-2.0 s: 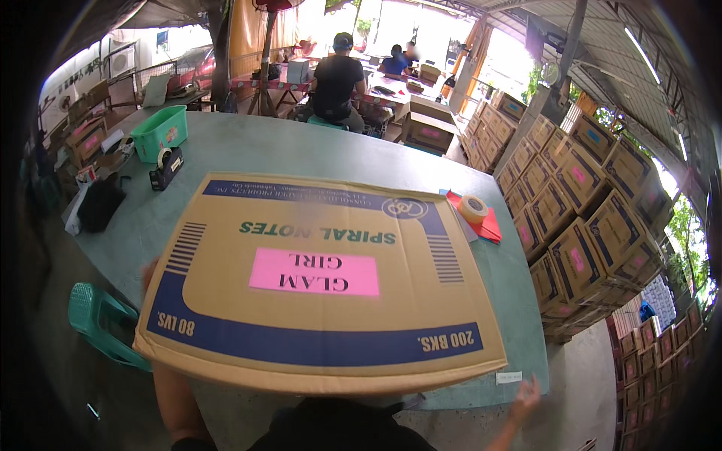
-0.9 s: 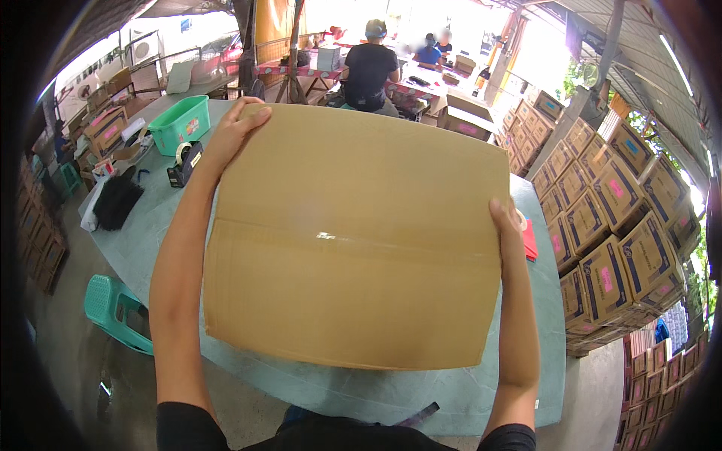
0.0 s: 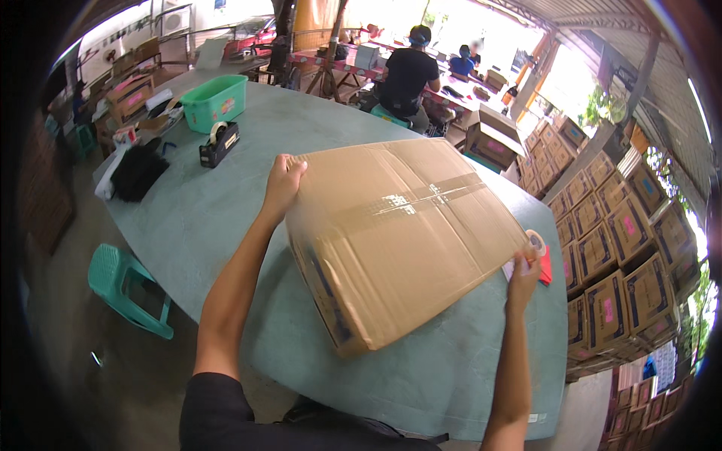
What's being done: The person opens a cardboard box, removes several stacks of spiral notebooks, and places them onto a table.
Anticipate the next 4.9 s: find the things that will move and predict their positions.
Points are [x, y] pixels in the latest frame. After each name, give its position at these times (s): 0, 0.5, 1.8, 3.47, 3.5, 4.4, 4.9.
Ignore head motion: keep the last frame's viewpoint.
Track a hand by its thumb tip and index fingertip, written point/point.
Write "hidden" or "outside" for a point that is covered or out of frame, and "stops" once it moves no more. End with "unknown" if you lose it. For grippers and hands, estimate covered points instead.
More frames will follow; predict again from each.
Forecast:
cardboard box: [400, 237] [387, 283] [333, 222] stops
black tape dispenser: [219, 144] [219, 144] [219, 144] [83, 152] [85, 151] [177, 219] [190, 227]
blue-handled cutting pliers: [168, 147] [168, 147] [168, 147] [168, 147] [168, 147] [168, 147] [189, 151]
left hand: [302, 160]/[298, 161] [272, 283]/[268, 270] [182, 164]/[182, 161] [79, 160]/[79, 153] [80, 160]/[80, 153] [194, 177]/[204, 174] [199, 152]/[201, 153]
right hand: [521, 250]/[532, 245] [512, 324]/[497, 300] [334, 373]/[352, 373] [157, 219]/[157, 216] [154, 216]/[154, 212] [169, 249]/[173, 253] [176, 265]/[184, 263]

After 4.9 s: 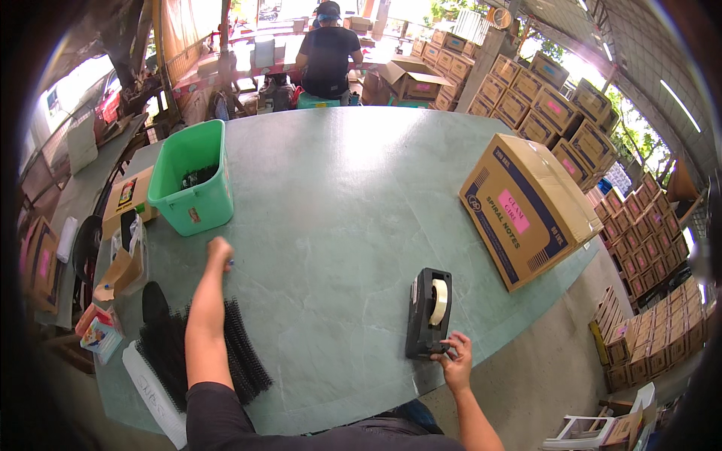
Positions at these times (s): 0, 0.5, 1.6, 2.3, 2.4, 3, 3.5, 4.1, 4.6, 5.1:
cardboard box: [528, 210] [528, 210] [528, 210] [551, 217] [554, 215] [537, 214] [539, 218] [539, 216] stops
black tape dispenser: [430, 313] [384, 208] [328, 153] stops
blue-handled cutting pliers: [229, 262] [362, 288] [326, 434] [558, 284] [592, 278] [622, 243] [624, 247] [621, 242] [619, 239] [627, 220]
left hand: [224, 254]/[224, 252] [329, 301]/[339, 291] [342, 433]/[322, 440] [517, 294]/[509, 283] [555, 292]/[553, 275] [587, 255]/[588, 243] [590, 255]/[587, 246] [587, 255]/[587, 244] [580, 245]/[580, 233] [577, 222]/[589, 205]
right hand: [430, 358]/[441, 344] [395, 238]/[396, 223] [380, 376]/[362, 369] [583, 263]/[587, 255] [596, 246]/[600, 237] [585, 230]/[587, 223] [589, 226]/[590, 223] [585, 231]/[586, 227] [590, 222]/[592, 217] [592, 228]/[591, 225]

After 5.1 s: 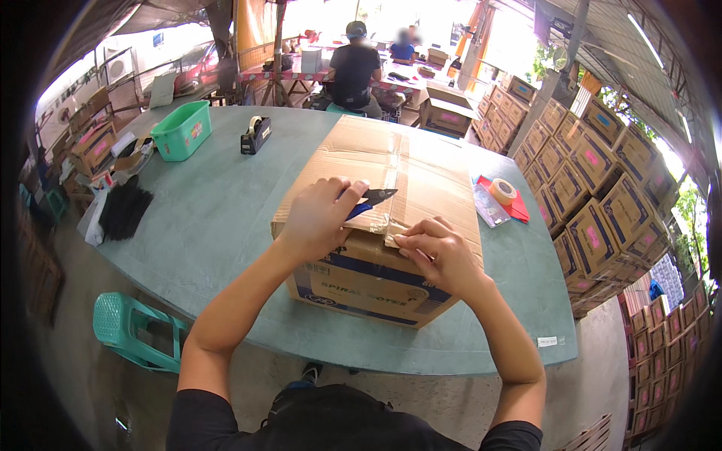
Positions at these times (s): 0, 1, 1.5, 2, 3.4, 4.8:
cardboard box: [378, 220] [384, 214] [377, 216] [400, 216] [380, 209] [415, 212]
blue-handled cutting pliers: [370, 201] [158, 102] [383, 135] [415, 122] [194, 189] [220, 283]
bundle of clear plastic bags: hidden [365, 161] [365, 161] [365, 161] [365, 161] [198, 103]
left hand: [345, 215]/[363, 184] [182, 108]/[180, 98] [379, 144]/[376, 138] [411, 134]/[403, 125] [199, 197]/[188, 188] [155, 177]/[181, 181]
right hand: [409, 253]/[401, 243] [235, 187]/[245, 189] [381, 213]/[390, 211] [566, 181]/[561, 200] [445, 295]/[460, 296] [195, 73]/[198, 72]

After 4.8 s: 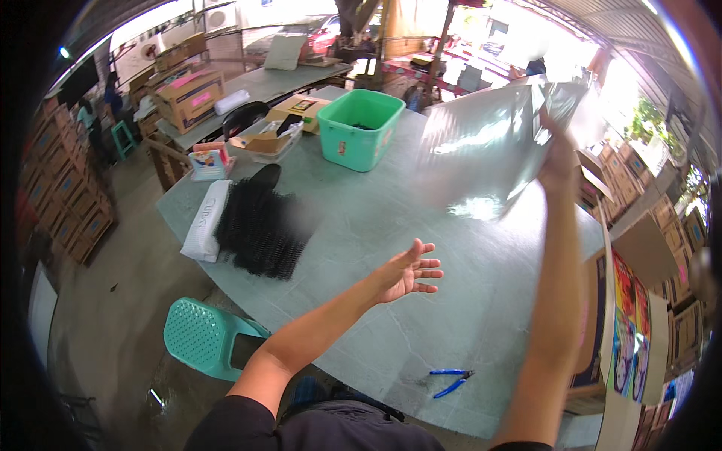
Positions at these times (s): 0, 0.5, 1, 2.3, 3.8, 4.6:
bundle of clear plastic bags: [496, 149] [386, 240] [398, 220] [451, 186] stops
brown paper sheet: [262, 143] [262, 143] [262, 143] [264, 140] [433, 261] [421, 261]
blue and white pen: hidden hidden hidden hidden [409, 185] [400, 169]
left hand: [418, 247]/[433, 249] [349, 275]/[349, 281] [360, 248]/[358, 249] [253, 138]/[255, 139] [415, 179]/[415, 185] [409, 173]/[408, 178]
right hand: [542, 125]/[532, 117] [448, 234]/[448, 240] [467, 194]/[475, 186] [414, 197]/[414, 190] [419, 260]/[418, 249] [398, 254]/[402, 256]

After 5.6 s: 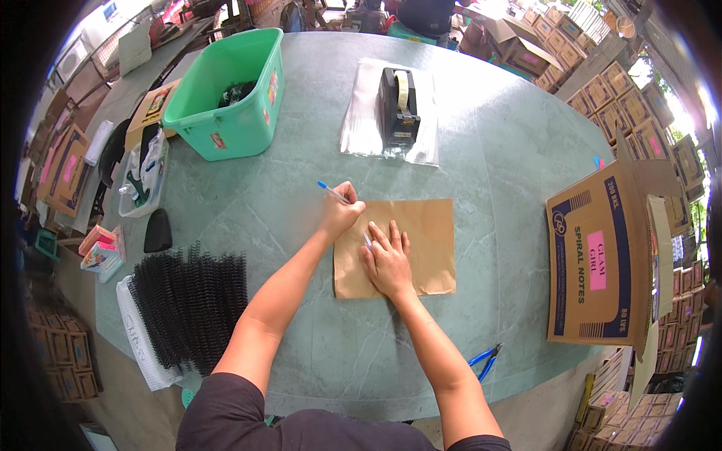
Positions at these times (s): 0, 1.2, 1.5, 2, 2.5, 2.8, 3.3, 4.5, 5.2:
brown paper sheet: [395, 248] [397, 249] [396, 243] [143, 199] [143, 191] [142, 201] [141, 203] [160, 212] [160, 212]
blue and white pen: [337, 194] [365, 205] [351, 207] hidden hidden hidden [135, 182] hidden hidden
left hand: [360, 202]/[352, 206] [360, 229]/[364, 218] [347, 224]/[331, 211] [115, 185]/[110, 181] [160, 177]/[162, 175] [146, 187]/[148, 181] [146, 190]/[144, 191] [593, 419]/[608, 411] [610, 347]/[622, 330]
right hand: [365, 250]/[374, 246] [347, 273]/[353, 262] [380, 280]/[386, 275] [414, 322]/[415, 323] [397, 332]/[401, 329] [399, 334]/[401, 333] [397, 333]/[400, 334] [638, 371]/[645, 362] [602, 345]/[613, 337]

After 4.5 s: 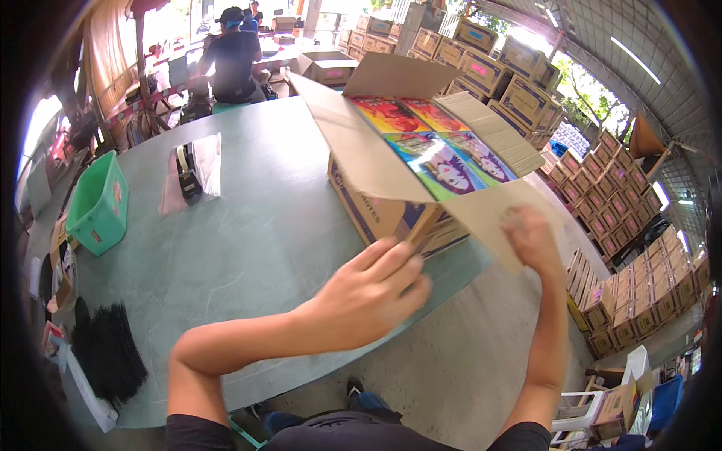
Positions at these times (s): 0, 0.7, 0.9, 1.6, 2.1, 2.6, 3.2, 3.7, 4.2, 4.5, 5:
stack of colorful notebooks: [434, 165] [434, 165] [434, 165] [437, 156] [430, 157] [436, 156] [445, 150] [434, 165] [287, 149] [172, 246] [183, 251]
left hand: [413, 303]/[423, 280] [440, 235]/[421, 207] [431, 238]/[413, 211] [439, 227]/[412, 216] [392, 210]/[380, 218] [435, 162]/[419, 165] [419, 125]/[409, 144] [448, 169]/[437, 176] [272, 184]/[277, 175] [182, 247]/[185, 250] [193, 243]/[199, 250]
right hand: [508, 228]/[513, 214] [455, 243]/[463, 229] [467, 213]/[465, 206] [443, 203]/[428, 198] [448, 194]/[435, 183] [461, 178]/[440, 170] [470, 166]/[446, 163] [535, 120]/[501, 124] [532, 155]/[519, 172] [517, 179]/[511, 191] [503, 185]/[500, 186]

